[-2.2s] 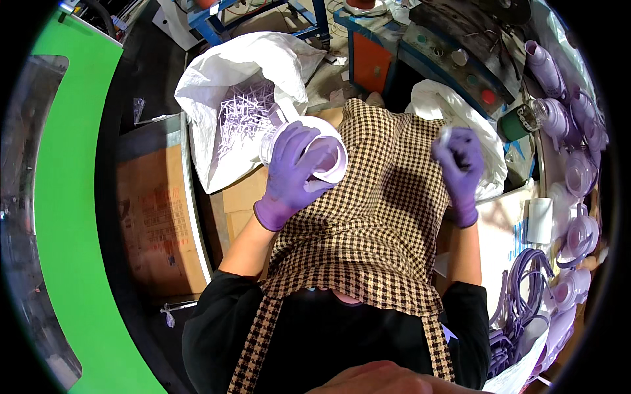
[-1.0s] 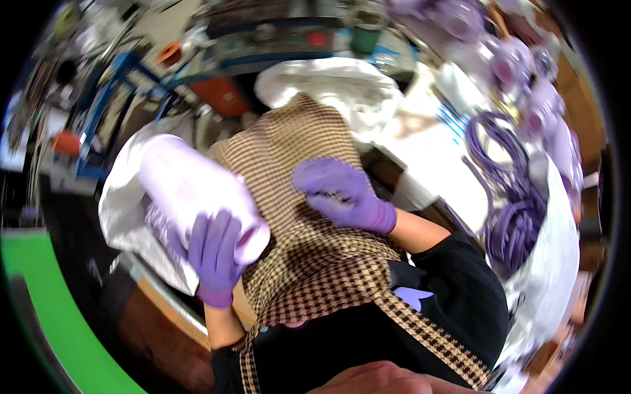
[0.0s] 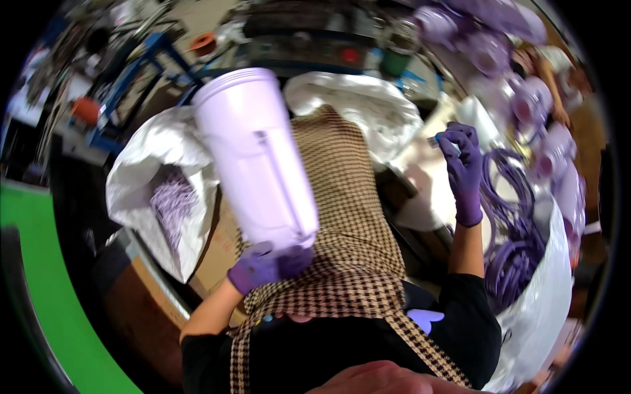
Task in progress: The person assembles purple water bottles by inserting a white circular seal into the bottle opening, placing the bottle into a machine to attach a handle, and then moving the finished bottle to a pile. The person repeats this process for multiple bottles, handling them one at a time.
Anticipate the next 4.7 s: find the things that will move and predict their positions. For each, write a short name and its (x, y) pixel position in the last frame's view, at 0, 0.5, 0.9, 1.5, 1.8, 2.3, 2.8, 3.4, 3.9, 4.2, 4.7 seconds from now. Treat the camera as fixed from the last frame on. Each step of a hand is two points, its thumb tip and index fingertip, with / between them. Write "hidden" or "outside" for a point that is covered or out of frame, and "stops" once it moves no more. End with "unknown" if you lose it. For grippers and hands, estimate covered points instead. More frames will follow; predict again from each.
light purple bottle: (258, 163) (271, 162) (221, 164) (263, 0) outside outside outside stops
small blue and white sticker: (434, 141) (275, 107) hidden hidden hidden hidden hidden hidden hidden hidden hidden
left hand: (275, 242)/(301, 244) (280, 238)/(306, 244) (225, 237)/(196, 221) (209, 63)/(214, 75) outside/(240, 9) outside (307, 2)/outside (310, 136)/(305, 127) (317, 140)/(312, 131) (316, 138)/(313, 130) (321, 132)/(320, 122)
right hand: (440, 145)/(439, 138) (277, 96)/(279, 95) (315, 104)/(325, 88) (319, 163)/(317, 155) (318, 164)/(316, 156) (311, 170)/(309, 161) (319, 166)/(318, 159) (318, 164)/(319, 157) (317, 164)/(323, 160) stops

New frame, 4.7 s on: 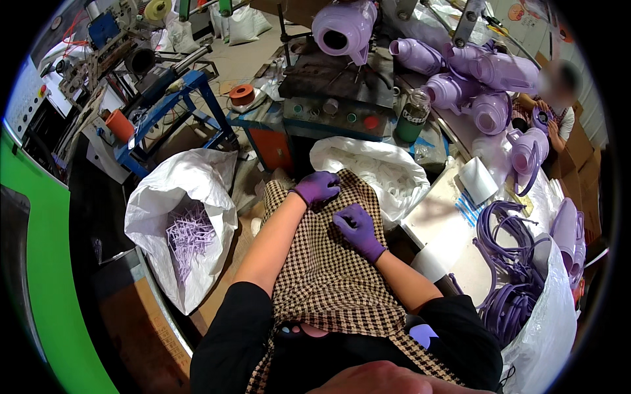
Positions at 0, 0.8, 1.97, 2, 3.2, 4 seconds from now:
light purple bottle: (345, 28) (339, 24) (306, 232) (307, 231) (329, 233) (321, 232)
dark purple curved handle: hidden (496, 279) hidden hidden (525, 221) (282, 323)
left hand: (339, 191)/(338, 182) (368, 30)/(359, 28) (296, 136)/(307, 137) (294, 136)/(304, 137) (313, 146)/(321, 147) (313, 152)/(330, 149)
right hand: (335, 220)/(340, 217) (408, 279)/(412, 268) (491, 262)/(492, 257) (488, 261)/(490, 255) (508, 230)/(527, 208) (351, 249)/(350, 240)

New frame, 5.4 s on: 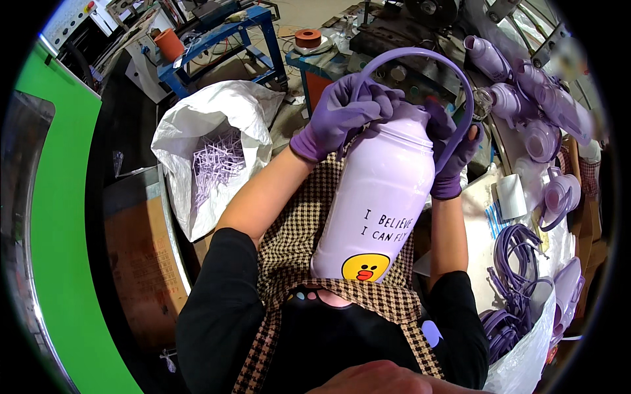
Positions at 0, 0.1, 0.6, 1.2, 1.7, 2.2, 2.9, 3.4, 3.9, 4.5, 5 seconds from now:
light purple bottle: (375, 197) (371, 195) (379, 196) (574, 224) (580, 247) (573, 246) (559, 244) stops
light purple bottle: hidden hidden (149, 268) (149, 268) (149, 268) (149, 268) (150, 283) (132, 246) (137, 210) (269, 184) (209, 144)
dark purple curved handle: (424, 53) (421, 45) (439, 55) (586, 289) (584, 282) hidden hidden hidden hidden hidden hidden
left hand: (373, 105)/(381, 101) (375, 104)/(379, 103) (384, 85)/(393, 94) (282, 153)/(292, 150) (292, 168)/(298, 166) (194, 259)/(198, 258) (165, 312)/(173, 310) (155, 249)/(145, 250) (175, 214)/(156, 201) (317, 207)/(303, 177) (227, 155)/(190, 134)
right hand: (480, 130)/(432, 103) (480, 128)/(433, 100) (456, 103)/(415, 93) (552, 259)/(555, 253) (559, 256)/(563, 254) (553, 220)/(561, 211) (494, 198)/(495, 185) (456, 181)/(450, 171) (390, 196)/(389, 186) (302, 231)/(300, 216) (409, 151)/(412, 142)

